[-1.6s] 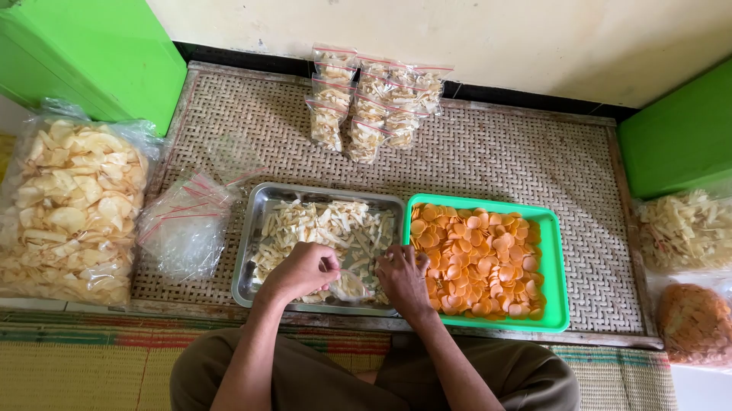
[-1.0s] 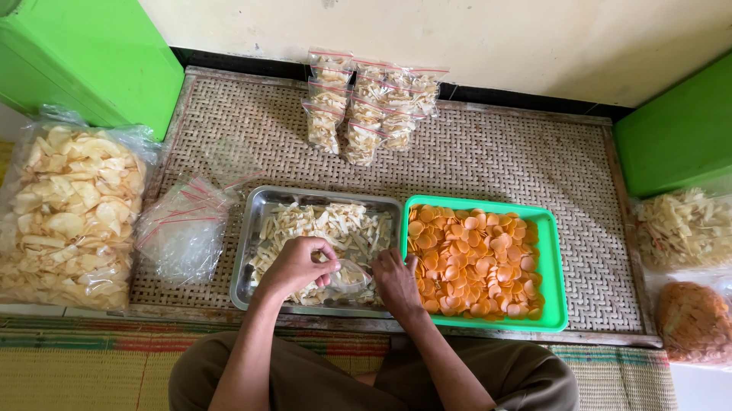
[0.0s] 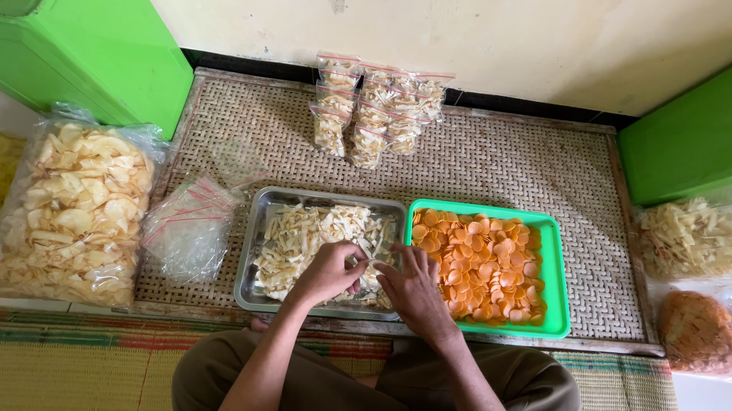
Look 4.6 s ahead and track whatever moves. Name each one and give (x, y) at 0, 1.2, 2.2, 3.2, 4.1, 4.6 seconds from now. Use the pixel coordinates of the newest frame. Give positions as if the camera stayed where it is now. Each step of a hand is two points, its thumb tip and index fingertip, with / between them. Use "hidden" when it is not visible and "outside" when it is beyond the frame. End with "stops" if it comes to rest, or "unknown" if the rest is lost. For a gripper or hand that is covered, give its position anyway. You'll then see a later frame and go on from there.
left hand: (367, 264)/(367, 266) (355, 271)/(355, 275) (363, 265)/(362, 266) (354, 272)/(355, 272) stops
right hand: (379, 278)/(378, 270) (391, 250)/(381, 246) (377, 276)/(375, 281) (374, 251)/(381, 248) (394, 255)/(392, 251) (376, 270)/(369, 269)

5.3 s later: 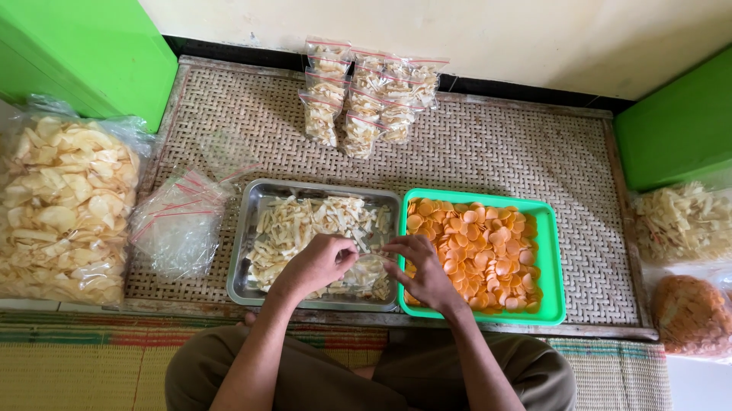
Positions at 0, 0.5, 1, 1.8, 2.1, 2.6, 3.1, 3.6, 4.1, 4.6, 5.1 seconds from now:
left hand: (354, 259)/(356, 261) (352, 253)/(351, 257) (349, 264)/(350, 270) (351, 262)/(352, 266) (350, 262)/(352, 262) (351, 262)/(354, 263) (351, 266)/(350, 268) (349, 275)/(347, 281) (350, 271)/(351, 277) stops
right hand: (385, 265)/(381, 251) (368, 286)/(369, 289) (385, 237)/(386, 225) (398, 225)/(397, 219) (382, 262)/(378, 255) (369, 283)/(371, 268) (369, 293)/(373, 301) (375, 230)/(367, 222) (375, 229)/(377, 228) (363, 272)/(362, 268) (392, 262)/(387, 258)

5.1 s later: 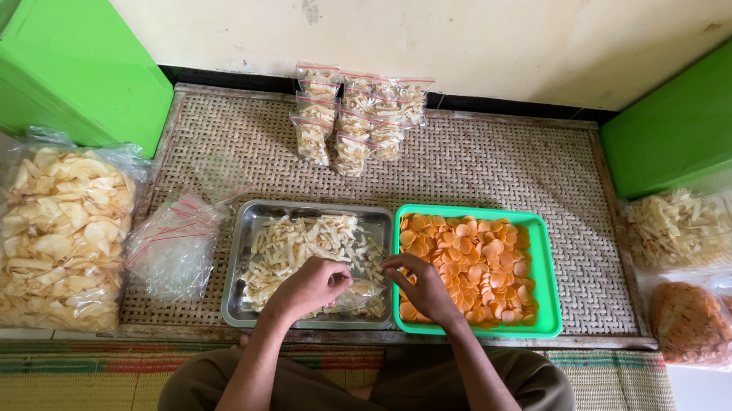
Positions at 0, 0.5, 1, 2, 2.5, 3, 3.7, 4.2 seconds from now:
right hand: (387, 272)/(382, 268) (372, 253)/(364, 248) (371, 250)/(369, 248) (391, 269)/(381, 263) (386, 272)/(388, 260) (380, 255)/(381, 257) (371, 276)/(375, 274) (364, 304)/(362, 285)

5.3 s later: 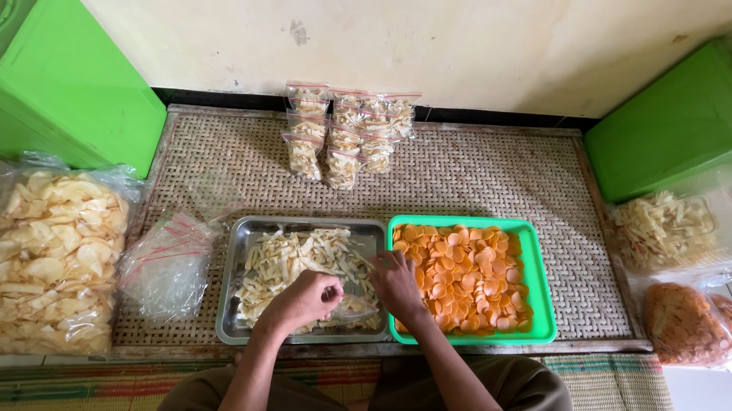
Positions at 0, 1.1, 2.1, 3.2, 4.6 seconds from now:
right hand: (369, 274)/(370, 261) (367, 280)/(371, 273) (348, 303)/(349, 295) (361, 312)/(363, 313) (346, 255)/(349, 243)

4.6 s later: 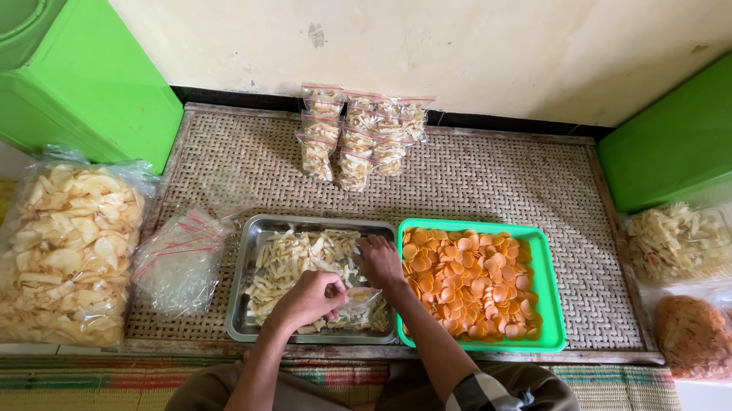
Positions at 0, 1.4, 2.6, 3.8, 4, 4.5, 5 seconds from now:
left hand: (347, 299)/(344, 298) (346, 285)/(345, 292) (346, 289)/(350, 290) (345, 282)/(347, 286) stops
right hand: (354, 255)/(357, 244) (363, 314)/(370, 312) (374, 268)/(372, 254) (371, 250)/(371, 250) (384, 260)/(383, 258) (369, 287)/(370, 288) (378, 257)/(374, 248)

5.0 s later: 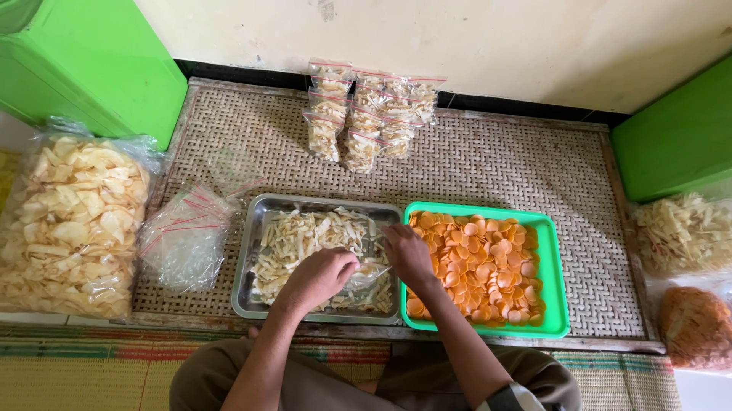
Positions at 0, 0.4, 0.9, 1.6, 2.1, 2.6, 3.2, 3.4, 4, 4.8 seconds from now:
left hand: (352, 267)/(354, 275) (354, 269)/(354, 276) (356, 269)/(358, 275) (355, 268)/(358, 270) (353, 275)/(355, 279) (353, 284)/(352, 284) (355, 281)/(351, 282) (356, 277)/(351, 280) (357, 269)/(353, 275) (352, 269)/(350, 264)
right hand: (386, 242)/(382, 232) (372, 232)/(367, 226) (388, 265)/(385, 260) (378, 285)/(375, 273) (378, 289)/(379, 295) (382, 257)/(378, 247) (363, 249)/(365, 237) (367, 248)/(369, 244) (372, 276)/(374, 275) (372, 294)/(374, 291)

